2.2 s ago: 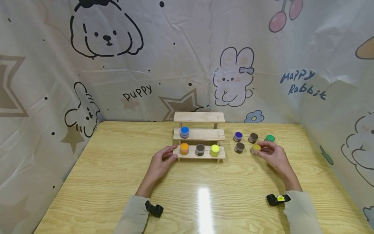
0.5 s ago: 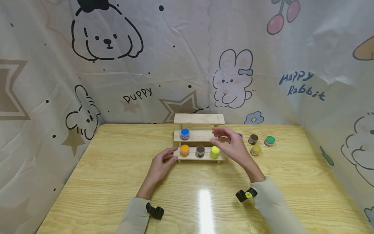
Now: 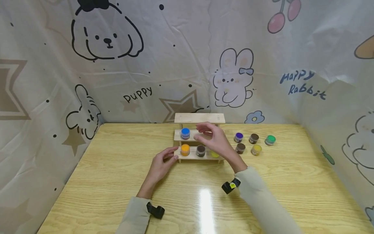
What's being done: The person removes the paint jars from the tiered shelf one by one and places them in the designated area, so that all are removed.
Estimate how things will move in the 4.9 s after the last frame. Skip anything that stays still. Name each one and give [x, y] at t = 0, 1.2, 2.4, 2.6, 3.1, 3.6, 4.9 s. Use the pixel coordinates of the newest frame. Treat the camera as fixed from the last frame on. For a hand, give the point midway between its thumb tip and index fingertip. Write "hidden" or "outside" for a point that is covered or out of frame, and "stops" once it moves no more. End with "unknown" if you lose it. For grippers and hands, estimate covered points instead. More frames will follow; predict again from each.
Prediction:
blue-lidded paint jar: [185, 133] [187, 133] [218, 134] [225, 135] [243, 137] [260, 138] [273, 151]
right hand: [195, 131] [187, 131] [217, 133] [224, 134] [241, 136] [258, 137] [270, 148]

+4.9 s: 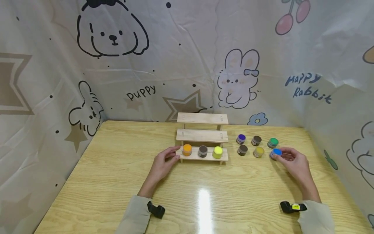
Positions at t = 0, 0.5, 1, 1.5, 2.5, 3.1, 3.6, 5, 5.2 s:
bright yellow paint jar: [217, 152] [217, 152] [217, 152] [217, 152] [217, 152] [217, 152] [218, 152] [238, 156] [240, 157]
right hand: [273, 150] [273, 152] [276, 147] [267, 142] [234, 148] [220, 150] [217, 150] [235, 154] [237, 155]

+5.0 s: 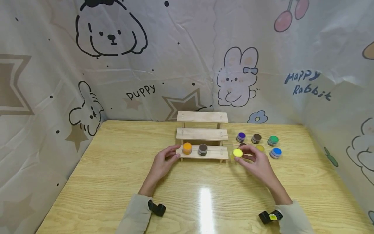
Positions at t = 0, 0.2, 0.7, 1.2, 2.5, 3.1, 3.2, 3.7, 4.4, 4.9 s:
bright yellow paint jar: [237, 155] [240, 155] [243, 159] stops
right hand: [235, 153] [237, 154] [242, 156] [244, 158] [235, 147] [219, 143] [217, 143] [206, 148] [202, 148] [206, 148]

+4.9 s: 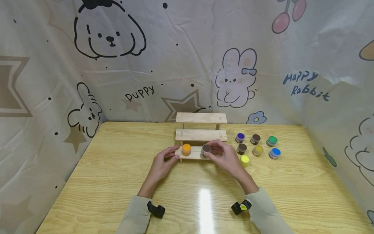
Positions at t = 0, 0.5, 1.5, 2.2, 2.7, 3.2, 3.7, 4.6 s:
brown-lidded paint jar: [206, 150] [215, 151] [245, 149] [256, 156] [259, 160] stops
right hand: [205, 149] [215, 150] [243, 148] [255, 153] [257, 157] [258, 159] [259, 156] [245, 151]

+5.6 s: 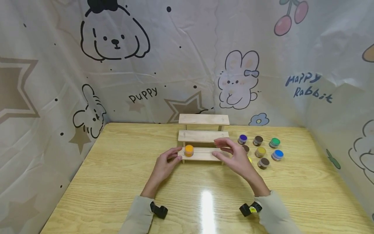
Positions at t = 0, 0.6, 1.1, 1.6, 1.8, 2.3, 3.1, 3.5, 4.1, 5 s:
orange paint jar: [189, 151] [189, 151] [189, 150] [189, 151] [190, 151] [196, 153] [220, 156] [233, 158] [259, 158] [281, 162]
right hand: [213, 147] [197, 148] [190, 149] [188, 148] [189, 149] [196, 151] [218, 154] [231, 155] [257, 156] [279, 159]

